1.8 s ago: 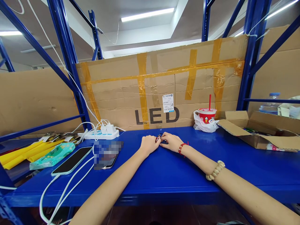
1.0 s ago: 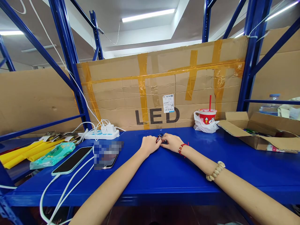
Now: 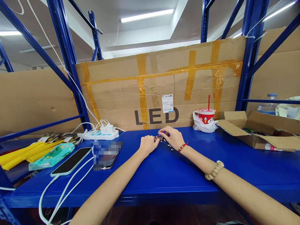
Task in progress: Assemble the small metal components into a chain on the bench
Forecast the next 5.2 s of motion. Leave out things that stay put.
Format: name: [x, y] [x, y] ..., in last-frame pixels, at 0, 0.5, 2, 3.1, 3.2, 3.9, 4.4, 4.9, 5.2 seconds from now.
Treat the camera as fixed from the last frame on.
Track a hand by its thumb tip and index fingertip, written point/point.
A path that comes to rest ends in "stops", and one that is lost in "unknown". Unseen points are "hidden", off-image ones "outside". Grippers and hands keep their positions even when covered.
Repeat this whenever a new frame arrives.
right hand: [160, 133]/[159, 133] [158, 135]/[157, 136] [172, 138]/[170, 136] [170, 138]/[170, 139] [169, 138]/[168, 139] [168, 140]/[167, 139] [163, 132]/[163, 133] [159, 135]/[158, 136] [159, 135]/[158, 136]

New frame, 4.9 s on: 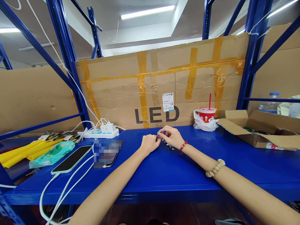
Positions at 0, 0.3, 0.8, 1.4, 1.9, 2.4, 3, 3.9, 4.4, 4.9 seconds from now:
left hand: [160, 137]/[156, 142] [160, 137]/[156, 143] [159, 138]/[155, 143] [160, 139]/[156, 143] [159, 138]/[156, 143] [159, 137]/[156, 140] [160, 136]/[161, 136] [161, 136]/[163, 137] stops
right hand: [159, 133]/[159, 135] [159, 134]/[159, 134] [159, 135]/[158, 135] [157, 137]/[160, 139] [157, 137]/[161, 140] [158, 135]/[160, 138] [161, 134]/[161, 137] [162, 135]/[161, 135] [163, 136]/[163, 136] [164, 137]/[164, 137]

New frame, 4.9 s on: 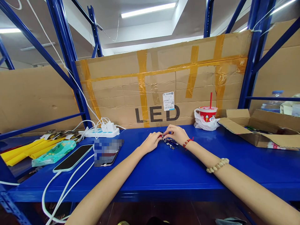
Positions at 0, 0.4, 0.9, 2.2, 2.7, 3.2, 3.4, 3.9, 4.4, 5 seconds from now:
right hand: [164, 136]/[164, 136] [163, 136]/[165, 136] [163, 136]/[165, 137] [162, 136]/[165, 137] [161, 132]/[164, 136] [164, 125]/[174, 132] [163, 125]/[174, 133] [165, 124]/[175, 133] [172, 133]/[176, 133] [167, 133]/[173, 134]

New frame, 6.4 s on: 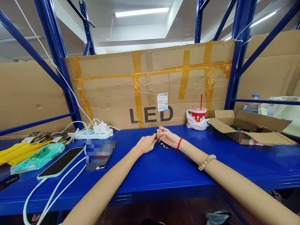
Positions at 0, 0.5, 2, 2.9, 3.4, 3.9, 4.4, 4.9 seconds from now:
right hand: [158, 136]/[163, 131] [163, 135]/[165, 130] [162, 135]/[161, 128] [162, 126]/[163, 126] [166, 135]/[168, 133] [167, 136]/[168, 134] [163, 138]/[165, 134] [160, 138]/[163, 134]

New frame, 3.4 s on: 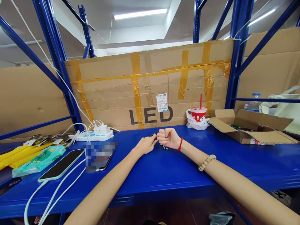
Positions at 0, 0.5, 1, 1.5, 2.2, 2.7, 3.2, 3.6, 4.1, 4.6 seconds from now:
right hand: [166, 136]/[167, 134] [167, 137]/[168, 135] [163, 139]/[164, 135] [159, 139]/[163, 135] [155, 137]/[159, 135] [155, 131]/[156, 133] [155, 133]/[156, 136] [156, 135]/[158, 139] [156, 133]/[157, 136] [158, 136]/[159, 136]

